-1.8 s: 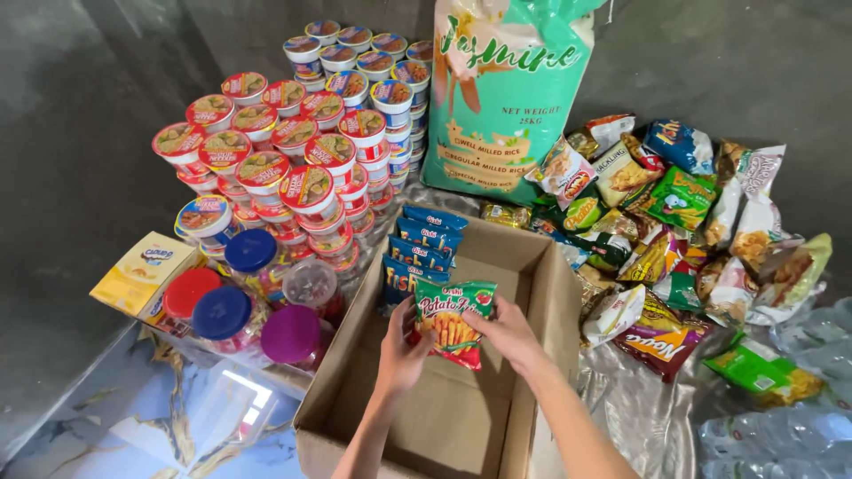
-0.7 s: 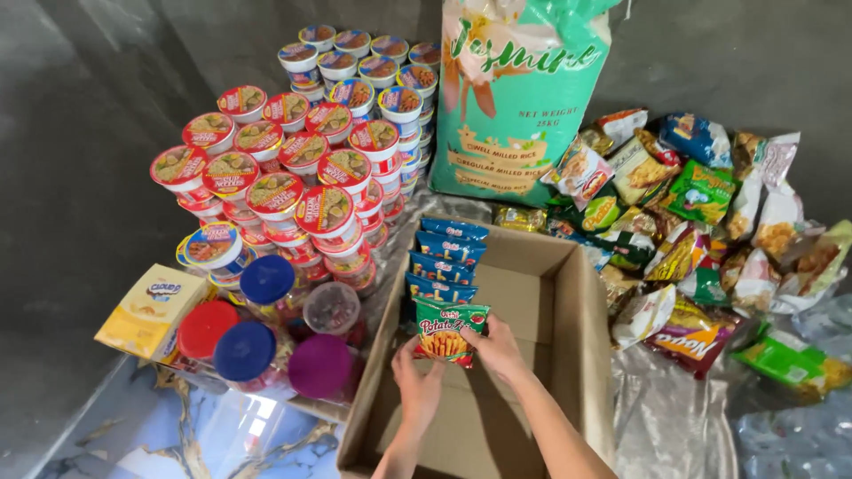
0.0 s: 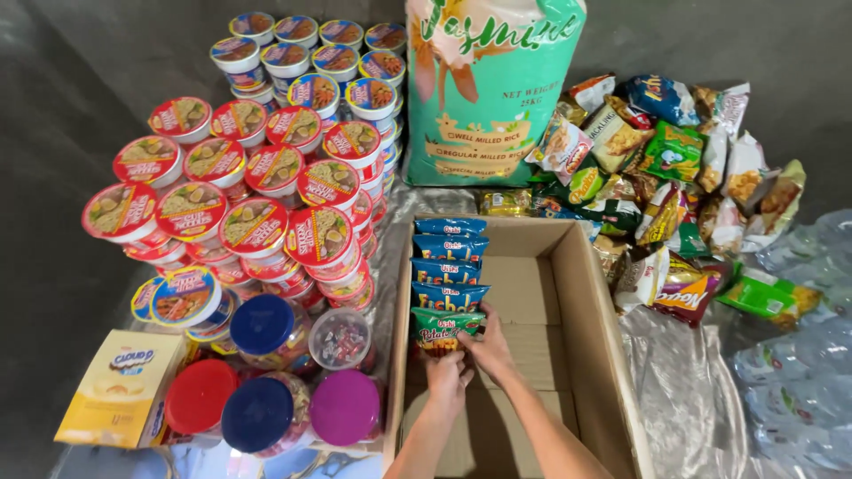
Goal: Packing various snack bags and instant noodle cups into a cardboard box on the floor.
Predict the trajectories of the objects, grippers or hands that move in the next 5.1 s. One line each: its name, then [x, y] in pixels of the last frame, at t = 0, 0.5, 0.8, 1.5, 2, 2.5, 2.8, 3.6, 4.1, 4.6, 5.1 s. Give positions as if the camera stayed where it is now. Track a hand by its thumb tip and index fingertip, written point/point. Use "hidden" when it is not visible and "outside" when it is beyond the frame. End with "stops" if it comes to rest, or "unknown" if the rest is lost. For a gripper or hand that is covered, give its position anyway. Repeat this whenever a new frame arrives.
green Potato Fries snack bag: [446, 331] [447, 332] [448, 333] [463, 330] stops
maroon Nova chip bag: [686, 290] [686, 290] [686, 290] [686, 290] [686, 290] [680, 287] [681, 289] [682, 288] [742, 233] [784, 223] [734, 251]
maroon Nova chip bag: [662, 216] [662, 216] [662, 216] [662, 216] [662, 216] [662, 216] hidden hidden [708, 193] [678, 211] [596, 251]
white and brown snack bag: [642, 279] [642, 279] [642, 279] [642, 279] [662, 277] stops
left hand: [461, 353]/[437, 338] [460, 349]/[460, 343] [458, 349]/[460, 344] [530, 370]/[529, 368] [678, 312]/[669, 287] [727, 223]/[726, 200] [711, 207]/[714, 175] [677, 223]/[669, 200] [728, 200]/[685, 173] [699, 206]/[664, 195] [603, 247]/[583, 235]
right hand: [459, 334]/[481, 301] [461, 340]/[482, 303] [462, 337]/[485, 302] [526, 332]/[547, 308] [717, 306]/[729, 293] [706, 269]/[712, 256] [698, 275]/[706, 244] [702, 281]/[694, 265] [743, 244]/[779, 225] [789, 242]/[850, 210] [743, 261]/[793, 236]

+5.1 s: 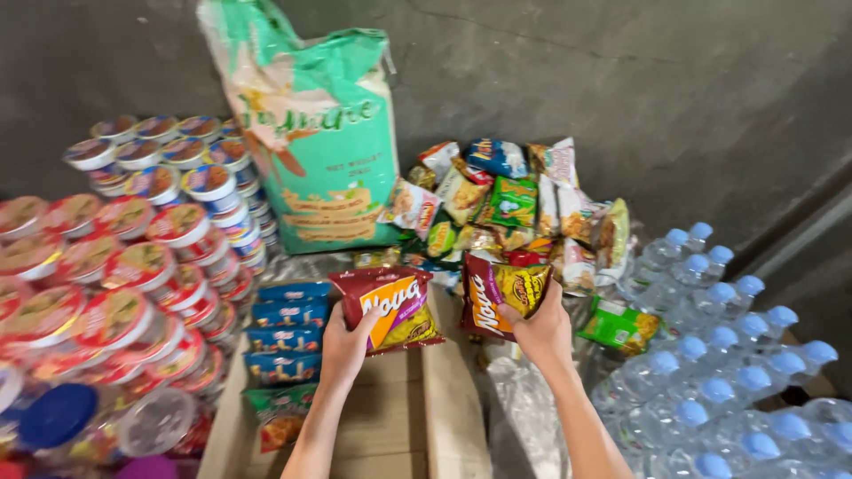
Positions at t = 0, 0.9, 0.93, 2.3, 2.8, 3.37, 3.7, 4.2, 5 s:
maroon Nova chip bag: [503, 297] [367, 359] [365, 360] [290, 418] [290, 415] [280, 462] [292, 439] [293, 427] hidden
maroon Nova chip bag: [387, 310] [248, 400] [245, 402] [149, 467] [148, 465] [170, 457] [169, 456] [190, 453] [250, 439]
left hand: [375, 308]/[368, 297] [224, 406]/[221, 387] [220, 409]/[217, 390] outside/[119, 465] outside/[119, 460] [142, 471]/[142, 449] [141, 470]/[142, 448] [161, 465]/[162, 439] [223, 446]/[223, 422]
right hand: [502, 306]/[543, 278] [373, 368]/[398, 342] [371, 369]/[395, 345] [299, 432]/[301, 421] [291, 430]/[287, 455] [281, 474]/[319, 398] [294, 455]/[321, 407] [289, 444]/[313, 399] [303, 451]/[341, 381]

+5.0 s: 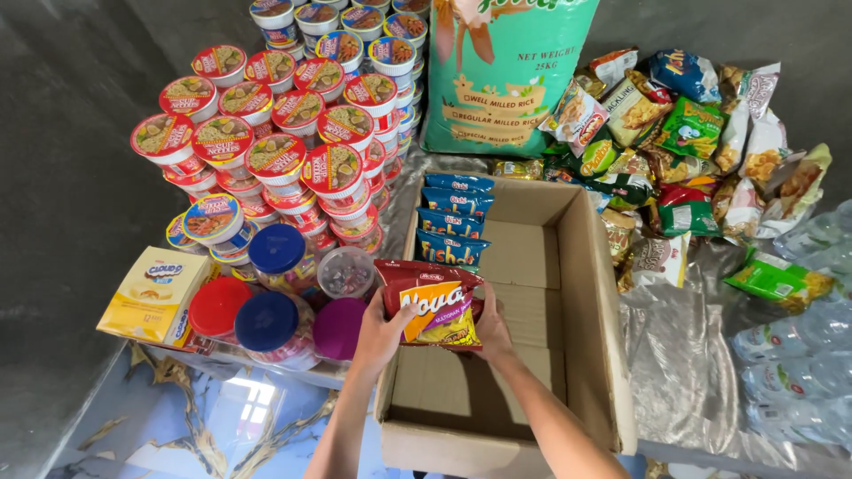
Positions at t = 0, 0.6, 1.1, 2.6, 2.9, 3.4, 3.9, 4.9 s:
maroon Nova chip bag: [431, 306] [437, 308] [454, 343] [439, 339] [441, 342] [444, 342] [442, 345] [446, 358]
left hand: [414, 304]/[407, 287] [421, 306]/[413, 289] [440, 343]/[433, 318] [452, 342]/[413, 313] [457, 346]/[422, 317] [453, 359]/[437, 338] [448, 366]/[446, 362] [588, 383]/[594, 374]
right hand: [450, 333]/[488, 281] [487, 299]/[484, 287] [475, 343]/[487, 316] [455, 346]/[470, 325] [455, 347]/[478, 320] [462, 357]/[480, 341] [459, 355]/[488, 327] [666, 379]/[662, 367]

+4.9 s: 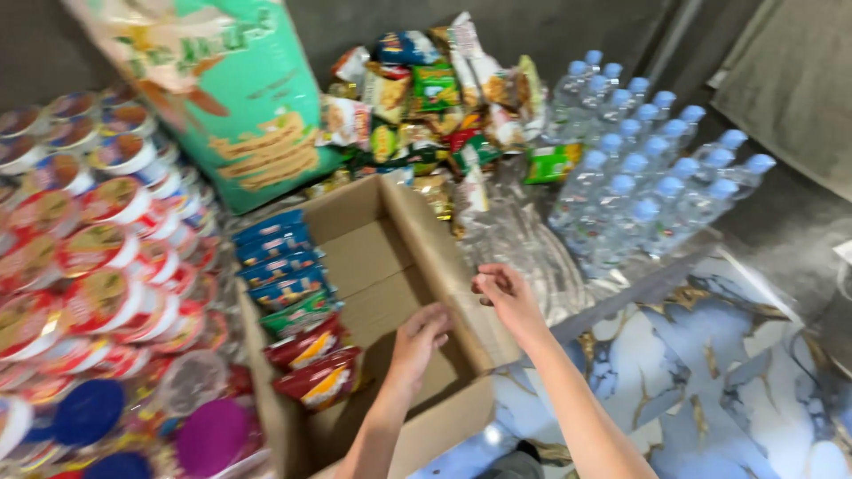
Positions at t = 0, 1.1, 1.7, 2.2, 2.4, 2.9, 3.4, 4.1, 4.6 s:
white Marty's Cracklin bag: [491, 80] [491, 80] [491, 80] [491, 93] [485, 109] [493, 104] [492, 89] [493, 122] [512, 166]
white Marty's Cracklin bag: [466, 80] [466, 80] [466, 80] [466, 95] [462, 100] [466, 111] [457, 94] [428, 152] [426, 202]
left hand: [440, 318]/[445, 308] [523, 170]/[521, 166] [493, 115]/[489, 115] [483, 96]/[462, 94] [484, 96]/[463, 93] [491, 98]/[471, 102] [487, 73]/[458, 80] [431, 136]/[430, 134] [419, 195]/[418, 191]
right hand: [482, 278]/[480, 271] [577, 143]/[565, 147] [546, 66]/[537, 79] [513, 69]/[512, 73] [502, 91]/[499, 94] [501, 89]/[501, 92] [499, 72]/[494, 75] [504, 98]/[491, 99] [522, 148]/[515, 139]

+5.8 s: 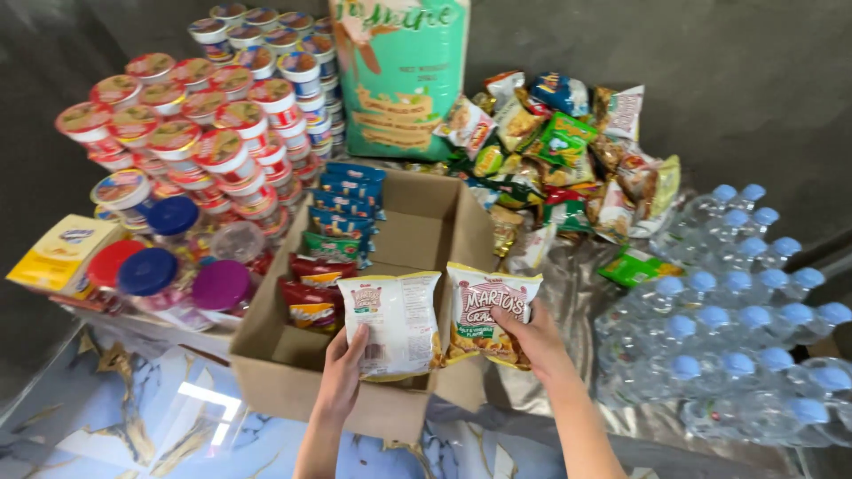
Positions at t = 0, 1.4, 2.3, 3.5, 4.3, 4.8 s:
white Marty's Cracklin bag: [490, 317] [413, 281] [360, 330] [347, 356] hidden hidden
white Marty's Cracklin bag: [391, 325] [310, 266] [272, 276] [278, 281] [324, 322] [322, 332]
left hand: [363, 327]/[377, 318] [281, 269]/[298, 265] [246, 271]/[270, 268] [253, 279]/[274, 274] [299, 327]/[301, 292] [306, 349]/[314, 304]
right hand: [496, 310]/[502, 295] [423, 265]/[426, 257] [360, 331]/[372, 318] [363, 345]/[387, 319] [341, 341]/[357, 317] [334, 358]/[335, 321]

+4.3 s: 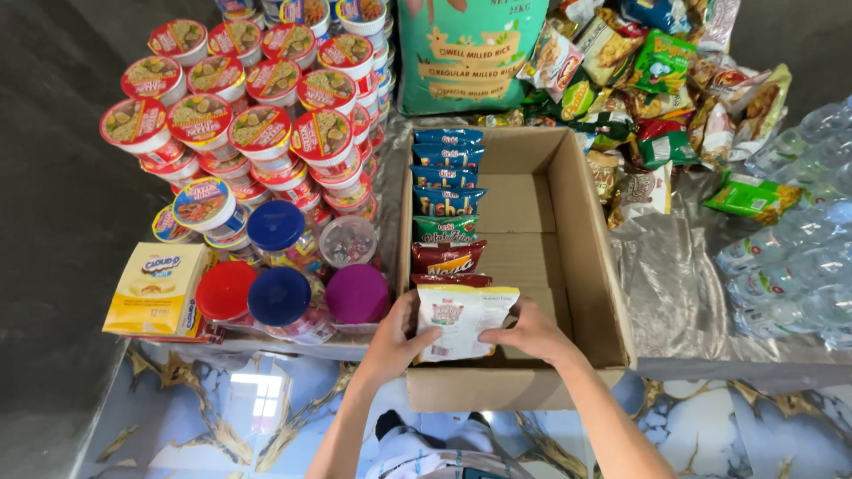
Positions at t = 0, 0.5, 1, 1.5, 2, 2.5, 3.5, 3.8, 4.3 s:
white Marty's Cracklin bag: hidden hidden [444, 309] [444, 309] [449, 308] [429, 322] stops
white Marty's Cracklin bag: [463, 322] [467, 334] [469, 340] [469, 342] [471, 344] [478, 360] [478, 360] [478, 360] hidden
left hand: [439, 331]/[425, 292] [460, 357]/[463, 307] [459, 353]/[461, 322] [458, 358]/[466, 322] [472, 345]/[465, 325] [498, 321]/[498, 311] [725, 365]/[719, 366] [723, 328]/[719, 329] [699, 229]/[693, 232]
right hand: [484, 339]/[486, 309] [474, 358]/[461, 316] [484, 318]/[469, 305] [475, 315]/[473, 305] [474, 316]/[475, 300] [531, 318]/[531, 306] [743, 413]/[735, 401] [765, 372]/[756, 362] [769, 240]/[760, 232]

